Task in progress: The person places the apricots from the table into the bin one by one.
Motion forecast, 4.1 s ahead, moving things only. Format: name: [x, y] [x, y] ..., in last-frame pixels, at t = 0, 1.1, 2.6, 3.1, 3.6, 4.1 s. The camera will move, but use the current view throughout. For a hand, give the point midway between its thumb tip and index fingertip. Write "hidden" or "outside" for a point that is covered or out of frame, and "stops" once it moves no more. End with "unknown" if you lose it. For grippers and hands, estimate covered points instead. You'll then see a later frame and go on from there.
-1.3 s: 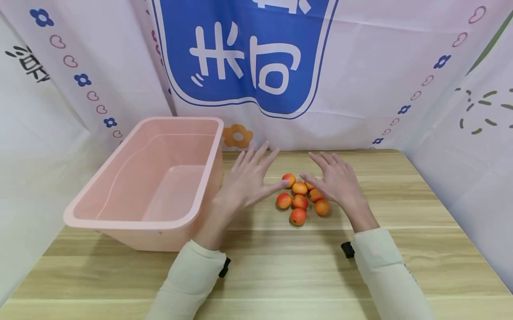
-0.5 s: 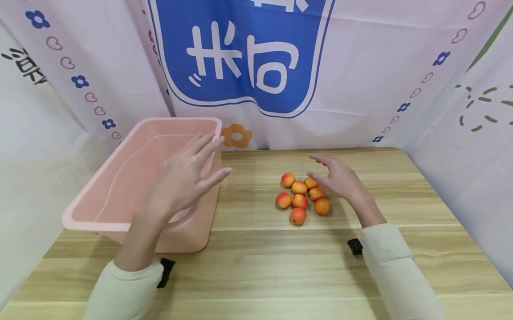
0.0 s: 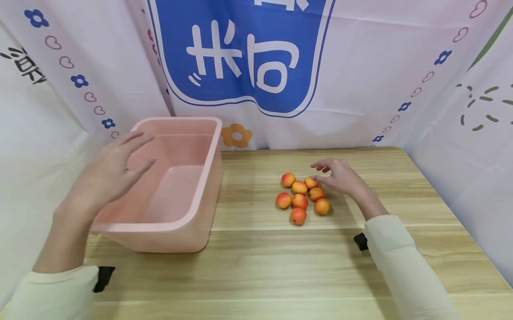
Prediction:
yellow-orange apricot: [311, 182] [310, 182] [293, 162] [274, 160] [257, 157] [234, 155]
left hand: [151, 145] [109, 152] stops
right hand: [305, 172] [304, 181] [287, 163] [268, 160] [252, 156] [230, 153]

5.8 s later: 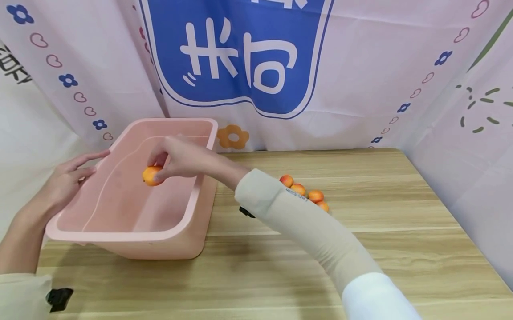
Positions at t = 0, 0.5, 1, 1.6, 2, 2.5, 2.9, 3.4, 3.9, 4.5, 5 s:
yellow-orange apricot: [151, 176] [148, 178] [150, 182] [155, 185] [159, 187] [171, 202] stops
right hand: [145, 174] [141, 179] [140, 181] [144, 185] [147, 186] [146, 180] [143, 175] [178, 173] [242, 161] [278, 175] [278, 181]

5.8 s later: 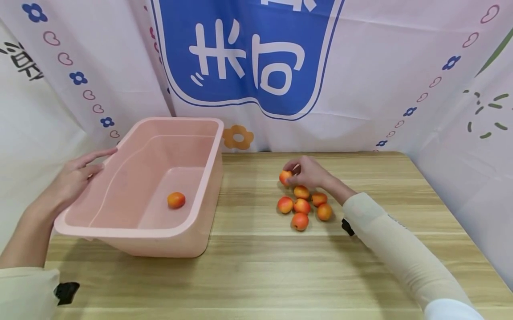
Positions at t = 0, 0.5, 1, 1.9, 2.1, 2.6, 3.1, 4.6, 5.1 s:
orange apricot with red blush: [286, 178] [285, 171] [277, 163] [256, 154] [248, 151] [229, 146] [204, 148] [159, 163] [153, 160]
right hand: [278, 177] [276, 172] [269, 163] [249, 154] [241, 150] [222, 145] [196, 145] [151, 162] [144, 160]

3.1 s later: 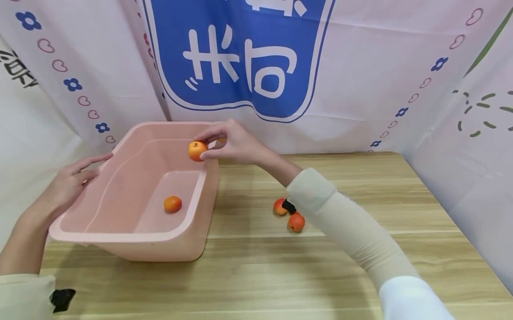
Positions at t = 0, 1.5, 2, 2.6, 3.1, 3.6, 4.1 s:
orange apricot with red blush: [198, 151] [153, 167] [148, 164] [148, 171] [154, 168] [162, 174] [171, 177]
right hand: [191, 149] [146, 166] [139, 164] [139, 171] [144, 168] [154, 172] [162, 175]

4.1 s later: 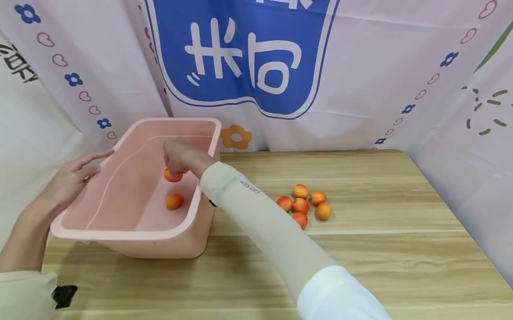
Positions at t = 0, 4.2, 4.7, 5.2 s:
orange apricot with red blush: [173, 174] [186, 170] stops
red-orange apricot: [285, 204] [283, 202] [282, 192] [282, 187]
right hand: [164, 172] [272, 202] [272, 194] [271, 189]

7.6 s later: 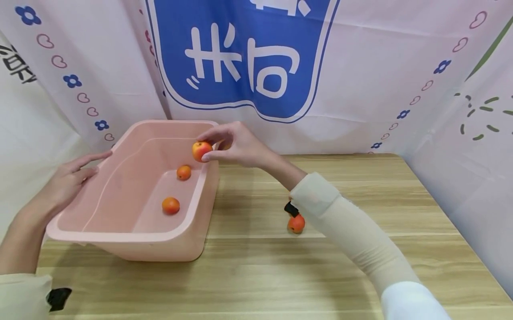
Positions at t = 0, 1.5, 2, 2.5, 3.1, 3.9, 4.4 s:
red-orange apricot: [202, 151] [164, 160] [159, 161] [152, 169] [150, 183] [162, 186] hidden
right hand: [193, 150] [155, 160] [149, 162] [142, 170] [138, 186] [150, 187] [139, 189]

